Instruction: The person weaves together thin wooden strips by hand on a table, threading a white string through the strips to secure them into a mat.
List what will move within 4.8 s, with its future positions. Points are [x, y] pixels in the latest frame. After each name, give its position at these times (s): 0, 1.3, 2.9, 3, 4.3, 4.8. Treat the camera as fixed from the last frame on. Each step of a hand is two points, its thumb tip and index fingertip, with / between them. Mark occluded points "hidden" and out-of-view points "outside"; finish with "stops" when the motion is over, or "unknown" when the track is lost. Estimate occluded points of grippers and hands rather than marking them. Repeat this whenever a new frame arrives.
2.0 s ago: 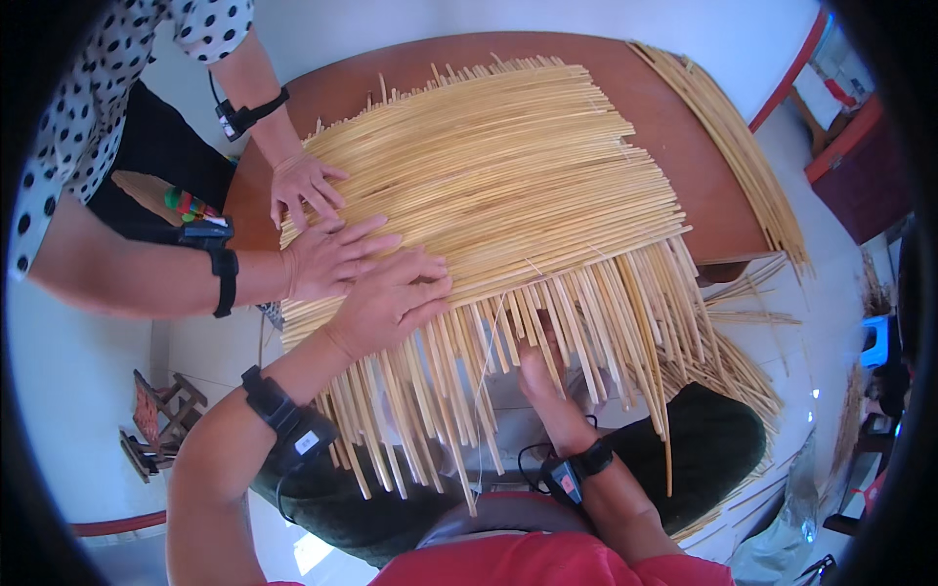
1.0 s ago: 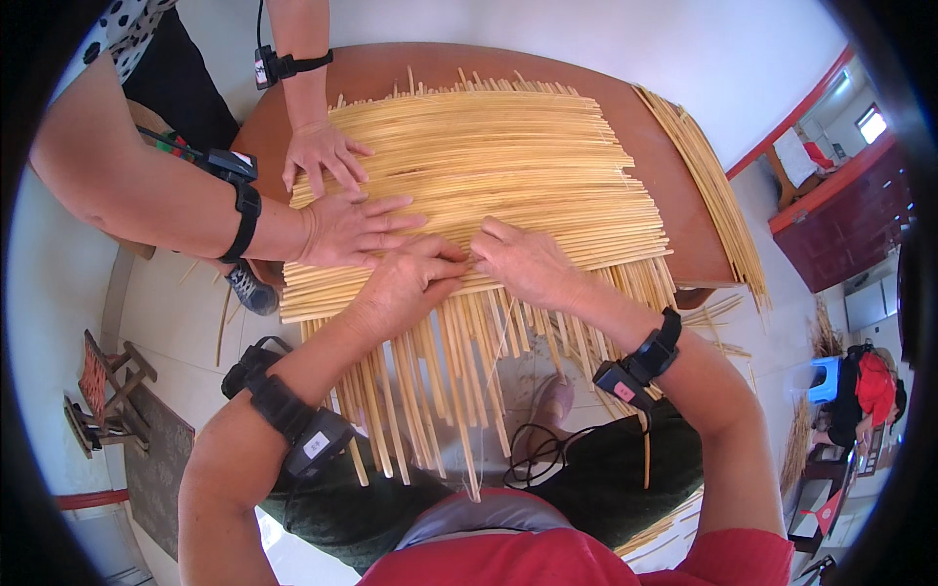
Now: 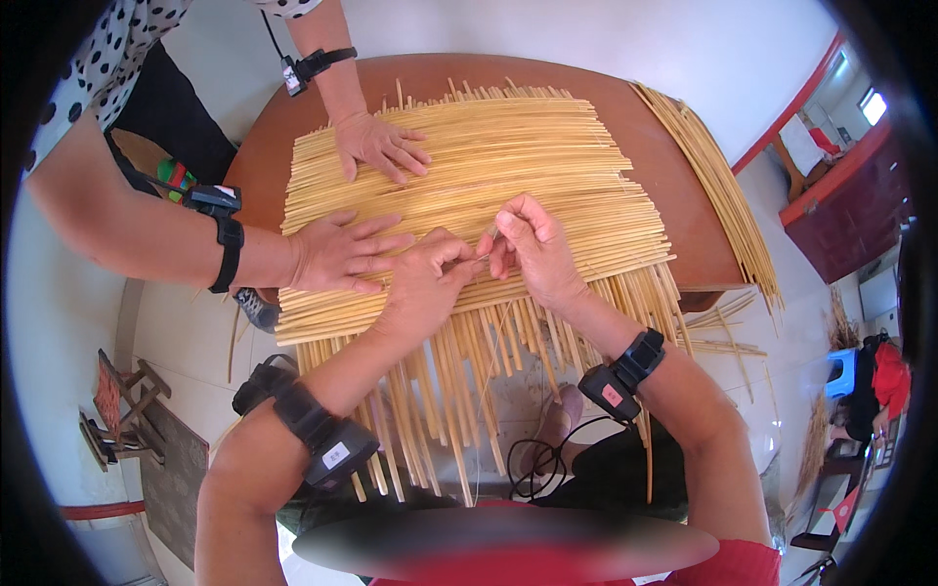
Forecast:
white string: [491, 359] [497, 365] [497, 376] [497, 377] [535, 385] [515, 372]
thin metal needle: [491, 246] [483, 271] hidden hidden hidden hidden
left hand: [479, 268]/[475, 262] [429, 311]/[429, 289] [286, 386]/[288, 364] [254, 404]/[259, 386] [459, 396]/[470, 388] [462, 391]/[473, 385]
right hand: [502, 208]/[499, 223] [498, 258]/[502, 257] [486, 290]/[489, 293] [485, 290]/[488, 293] [474, 307]/[478, 302] [477, 352]/[456, 322]

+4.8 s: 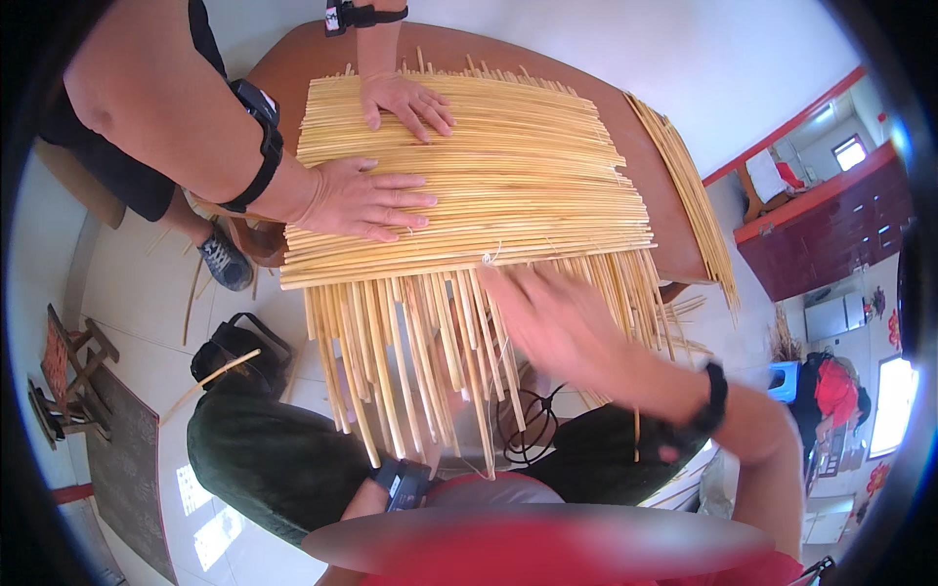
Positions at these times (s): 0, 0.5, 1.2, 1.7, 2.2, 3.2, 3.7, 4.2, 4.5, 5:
white string: [491, 344] [477, 324] [466, 327] [472, 327] [476, 324] [491, 322] [474, 311] [460, 312] hidden hidden
left hand: [445, 358]/[454, 353] [439, 378]/[439, 371] [430, 398]/[426, 391] [431, 403]/[427, 397] [433, 404]/[428, 398] [435, 408]/[430, 403] [459, 441]/[454, 434] [467, 518]/[478, 500] [427, 276]/[440, 250] [402, 282]/[422, 258]
right hand: [510, 302]/[496, 270] [493, 325]/[489, 318] [474, 344]/[463, 347] [471, 359]/[462, 366] [471, 339]/[456, 336] [471, 349]/[463, 338] [473, 296]/[469, 285] [455, 295]/[447, 282] unknown

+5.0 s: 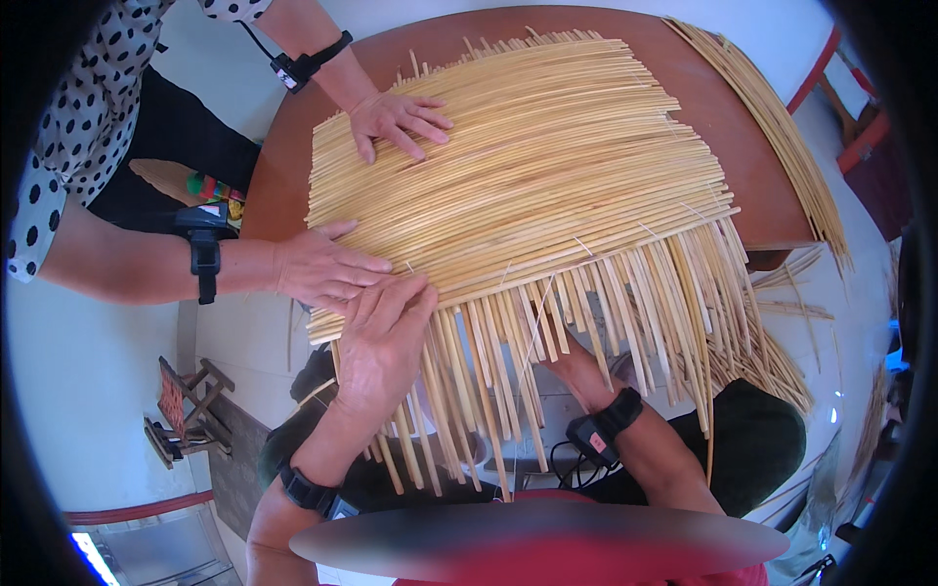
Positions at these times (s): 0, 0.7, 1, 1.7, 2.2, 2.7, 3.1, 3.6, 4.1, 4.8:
white string: hidden hidden hidden hidden hidden hidden hidden [549, 325] [549, 324] [512, 357]

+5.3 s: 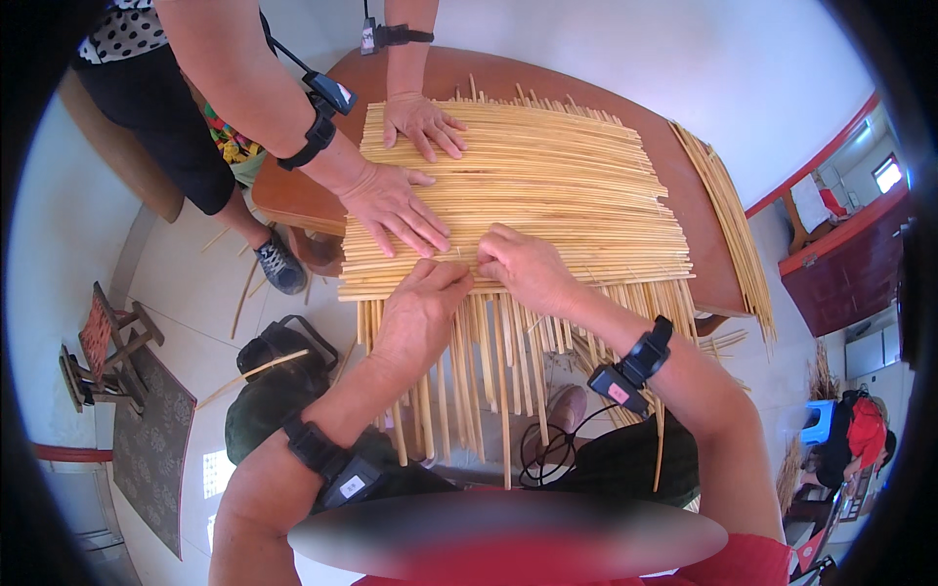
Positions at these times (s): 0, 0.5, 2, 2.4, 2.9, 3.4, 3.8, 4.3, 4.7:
white string: hidden hidden hidden hidden [289, 438] [301, 457] [290, 401] [165, 420] [186, 446]
left hand: [447, 303]/[467, 280] [456, 287]/[468, 265] [206, 304]/[211, 305] [269, 450]/[269, 450] [322, 449]/[313, 450] [329, 490]/[316, 485] [310, 408]/[305, 404] [128, 414]/[146, 408] [147, 494]/[152, 474]
right hand: [482, 270]/[492, 258] [596, 267]/[591, 278] [574, 520]/[580, 514] [544, 531]/[556, 517] [487, 551]/[507, 532] [483, 552]/[504, 535] [481, 542]/[499, 530] [476, 546]/[492, 535] [483, 564]/[487, 542]

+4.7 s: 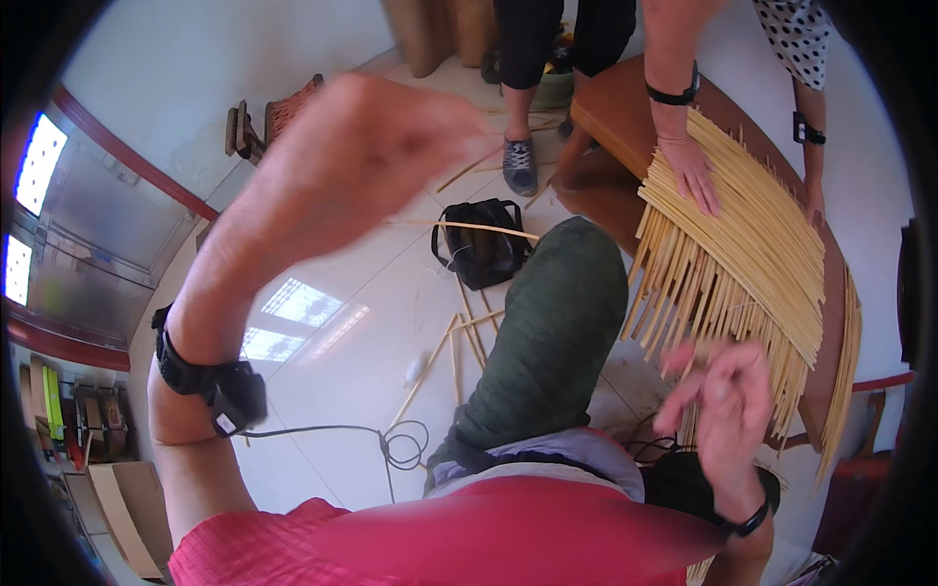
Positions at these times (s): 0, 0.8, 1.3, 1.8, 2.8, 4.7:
white string: [491, 168] [704, 359] [643, 362] [646, 405] [602, 418] hidden
left hand: [463, 144]/[464, 146] [548, 314]/[548, 313] [495, 274]/[509, 269] [523, 299]/[538, 278] [306, 227]/[306, 211] [785, 352]/[796, 343]
right hand: [726, 370]/[714, 373] [866, 439]/[859, 450] [834, 511]/[831, 513] [801, 538]/[795, 542] [768, 557]/[763, 558] [839, 352]/[834, 353]

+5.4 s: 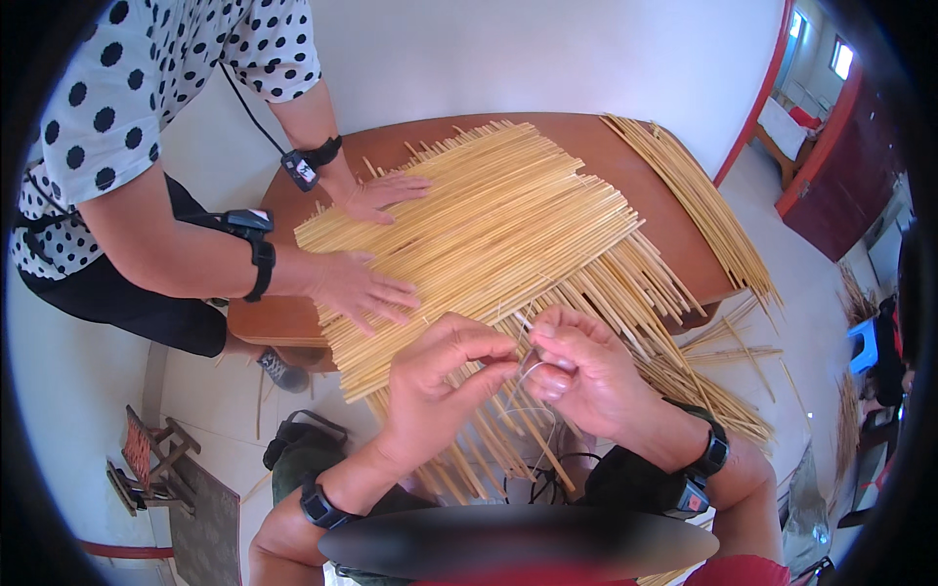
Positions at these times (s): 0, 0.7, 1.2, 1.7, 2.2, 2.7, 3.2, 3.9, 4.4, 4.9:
thin metal needle: [525, 346] [544, 423] [516, 369] [534, 354] [526, 365] [529, 354] [556, 445] outside outside outside
white string: [525, 374] [555, 451] [545, 442] [534, 432] [532, 433] [540, 422] [562, 456] outside hidden hidden
left hand: [503, 367]/[507, 346] [540, 430]/[538, 428] [516, 389]/[520, 378] [531, 383]/[536, 371] [525, 373]/[515, 375] [503, 343]/[505, 344] [552, 410]/[560, 402] outside outside unknown
right hand: [545, 328]/[544, 339] [604, 556]/[575, 555] [586, 442]/[584, 447] [548, 363]/[539, 367] [530, 379]/[531, 373] [546, 361]/[540, 363] [570, 388]/[566, 382] outside outside outside

